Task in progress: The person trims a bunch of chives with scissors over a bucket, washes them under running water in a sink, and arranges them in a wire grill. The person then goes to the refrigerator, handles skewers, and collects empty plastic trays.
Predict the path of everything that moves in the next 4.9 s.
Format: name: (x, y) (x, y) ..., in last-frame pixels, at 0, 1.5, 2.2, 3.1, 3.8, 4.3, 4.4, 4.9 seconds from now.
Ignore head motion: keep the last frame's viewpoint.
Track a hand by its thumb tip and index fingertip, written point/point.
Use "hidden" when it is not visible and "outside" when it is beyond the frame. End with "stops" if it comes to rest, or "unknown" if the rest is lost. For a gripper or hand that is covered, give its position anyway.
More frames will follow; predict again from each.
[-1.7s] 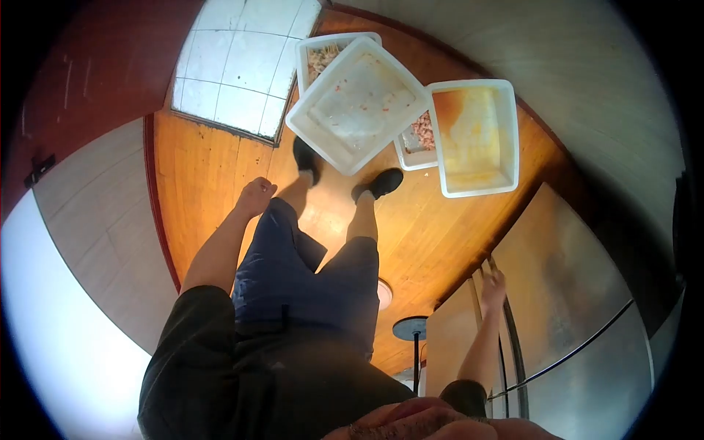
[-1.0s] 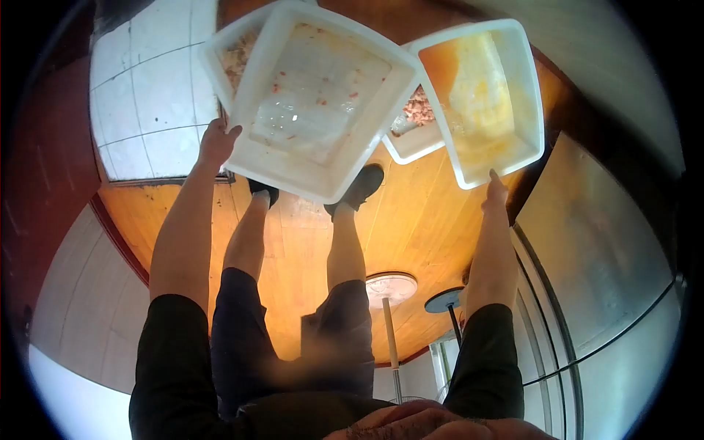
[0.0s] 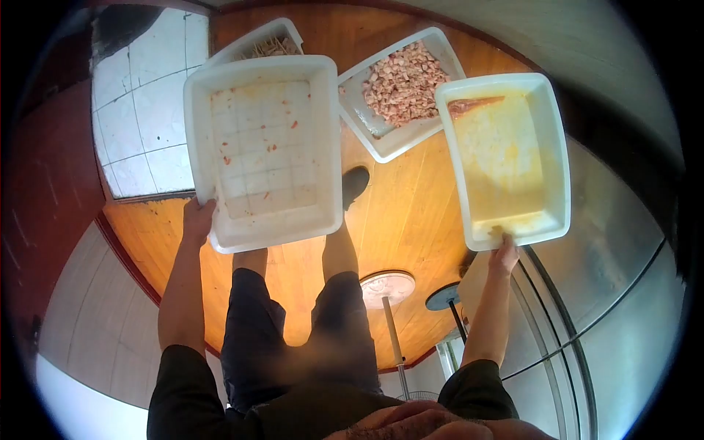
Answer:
white plastic tray with meat specks: (267, 152) (279, 154) (74, 284) hidden hidden hidden hidden hidden
white plastic tray with yellow sauce residue: (504, 161) (391, 191) (83, 193) hidden hidden hidden hidden hidden
left hand: (213, 201)/(213, 195) (257, 203)/(260, 201) (116, 295)/(124, 288) unknown
right hand: (506, 232)/(508, 225) (420, 296)/(423, 282) (230, 351)/(244, 323) unknown

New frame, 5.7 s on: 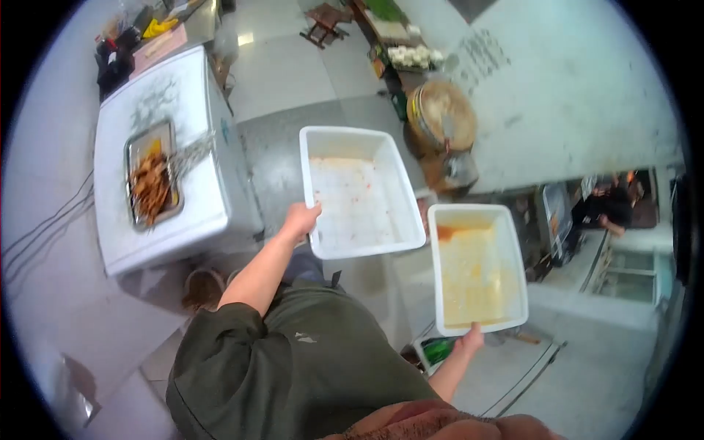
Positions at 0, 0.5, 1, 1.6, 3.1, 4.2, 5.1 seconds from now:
white plastic tray with meat specks: (357, 195) (335, 32) outside outside outside outside outside
white plastic tray with yellow sauce residue: (476, 268) (438, 72) outside outside outside outside outside
left hand: (319, 203)/(318, 208) (303, 43)/(304, 48) outside outside outside outside outside
right hand: (475, 318)/(477, 315) (460, 99)/(460, 103) outside outside outside outside outside

